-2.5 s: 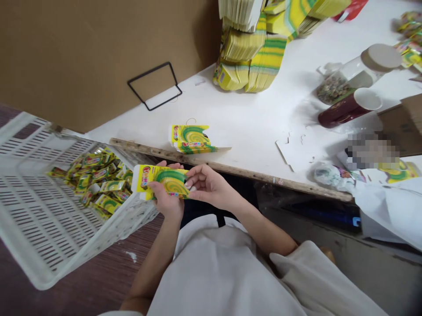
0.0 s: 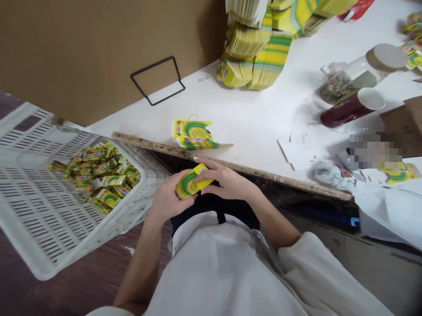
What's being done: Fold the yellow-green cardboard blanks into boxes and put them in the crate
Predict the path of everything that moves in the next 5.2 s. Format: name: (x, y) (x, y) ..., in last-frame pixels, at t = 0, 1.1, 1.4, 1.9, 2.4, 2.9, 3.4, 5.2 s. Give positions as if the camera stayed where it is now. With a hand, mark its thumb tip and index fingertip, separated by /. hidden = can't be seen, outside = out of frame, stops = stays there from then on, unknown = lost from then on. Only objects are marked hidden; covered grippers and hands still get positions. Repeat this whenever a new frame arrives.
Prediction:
yellow-green cardboard box: (194, 133) (177, 158) (171, 177) (172, 176) (185, 173) (190, 184) (194, 185) hidden
yellow-green cardboard box: hidden (194, 132) (194, 132) (194, 132) (194, 132) (194, 132) (194, 132) (169, 175)
left hand: (195, 194)/(192, 172) (174, 176)/(181, 160) (168, 174)/(177, 162) (158, 172)/(177, 164) (181, 171)/(178, 168) (202, 197)/(194, 171) (203, 193)/(193, 172) unknown
right hand: (200, 190)/(193, 183) (199, 163)/(199, 156) (192, 184)/(197, 183) (184, 198)/(189, 184) (195, 176)/(195, 175) (196, 181)/(192, 163) (194, 182)/(184, 163) (192, 179)/(190, 158)

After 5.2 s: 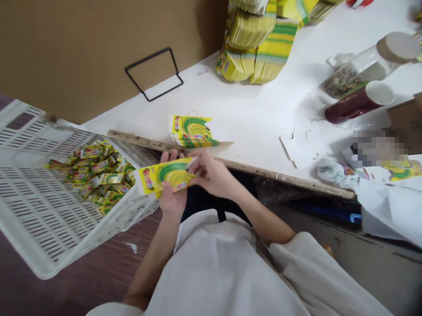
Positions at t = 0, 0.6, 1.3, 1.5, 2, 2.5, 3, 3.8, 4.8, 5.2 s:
yellow-green cardboard box: (167, 176) (181, 172) (195, 182) (199, 188) (193, 176) (193, 176) hidden hidden (83, 163) (83, 163)
yellow-green cardboard box: (193, 129) (193, 129) (193, 129) (193, 129) (193, 129) (193, 129) (192, 125) (178, 174) (197, 189) (194, 176)
right hand: (191, 178)/(190, 157) (188, 181)/(188, 171) (202, 173)/(210, 141) (196, 174)/(188, 160) (199, 177)/(192, 155) (196, 183)/(194, 159) (205, 135)/(205, 130) (185, 187)/(184, 172) (195, 178)/(182, 162) (203, 174)/(186, 159)

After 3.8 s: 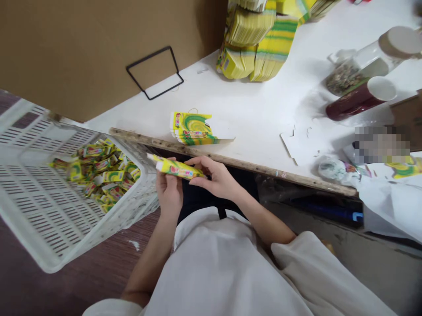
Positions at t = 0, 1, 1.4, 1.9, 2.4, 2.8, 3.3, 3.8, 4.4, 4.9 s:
yellow-green cardboard box: (178, 169) (196, 184) (194, 172) (192, 173) (113, 175) stops
yellow-green cardboard box: (193, 126) (193, 126) (193, 126) (193, 126) (193, 126) (190, 127) (165, 174) (180, 180) (199, 184) (194, 172)
left hand: (167, 172)/(177, 163) (204, 191)/(194, 171) (200, 182)/(186, 160) (198, 186)/(191, 166) (126, 176)/(149, 163) (173, 171)/(178, 158) (137, 175)/(171, 164) (136, 172)/(168, 156) (208, 190)/(192, 167) (199, 183)/(185, 163)
right hand: (185, 183)/(184, 169) (195, 175)/(181, 159) (202, 170)/(186, 156) (197, 184)/(191, 175) (210, 132)/(211, 127) (207, 143)/(205, 135) (176, 198)/(180, 175) (197, 176)/(191, 178) (195, 174)/(186, 158) (203, 168)/(187, 154)

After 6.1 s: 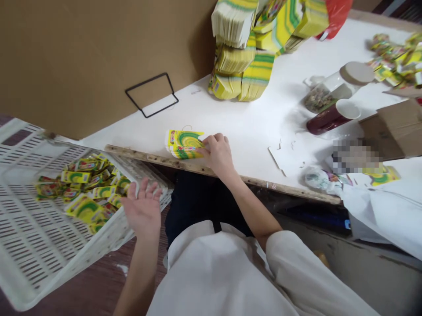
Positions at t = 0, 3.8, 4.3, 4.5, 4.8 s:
yellow-green cardboard box: (187, 142) (170, 190) (178, 190) (178, 190) hidden
right hand: (200, 146)/(203, 141) (174, 194)/(164, 177) (184, 191)/(183, 188) (182, 192)/(178, 179) (184, 184)/(186, 171)

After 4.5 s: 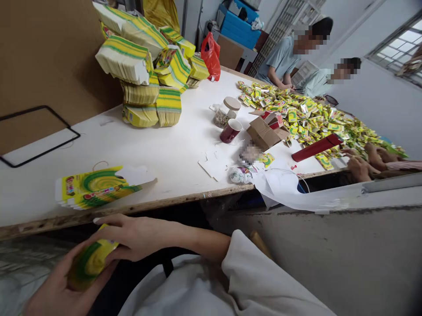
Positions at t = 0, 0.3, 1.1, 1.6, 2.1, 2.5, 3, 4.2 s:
yellow-green cardboard box: (99, 184) (99, 184) (79, 197) (52, 275) (91, 268) (110, 261) (113, 243) outside
right hand: (101, 259)/(91, 243) (97, 248)/(99, 228) (113, 207)/(110, 200) (70, 296)/(89, 258) (122, 241)/(98, 270) (101, 251)/(105, 211) (114, 240)/(86, 226) (118, 186)/(121, 179)

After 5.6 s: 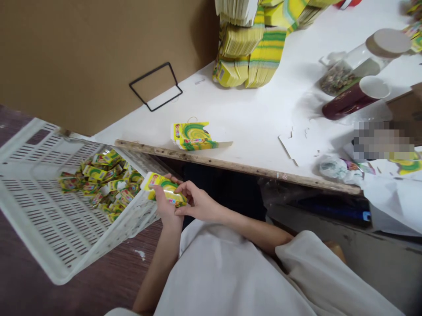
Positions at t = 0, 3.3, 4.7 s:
yellow-green cardboard box: (165, 190) (193, 190) (108, 189)
left hand: (150, 183)/(168, 180) (206, 193)/(194, 176) (119, 197)/(136, 177)
right hand: (172, 216)/(177, 195) (187, 186)/(177, 180) (194, 162)/(193, 148)

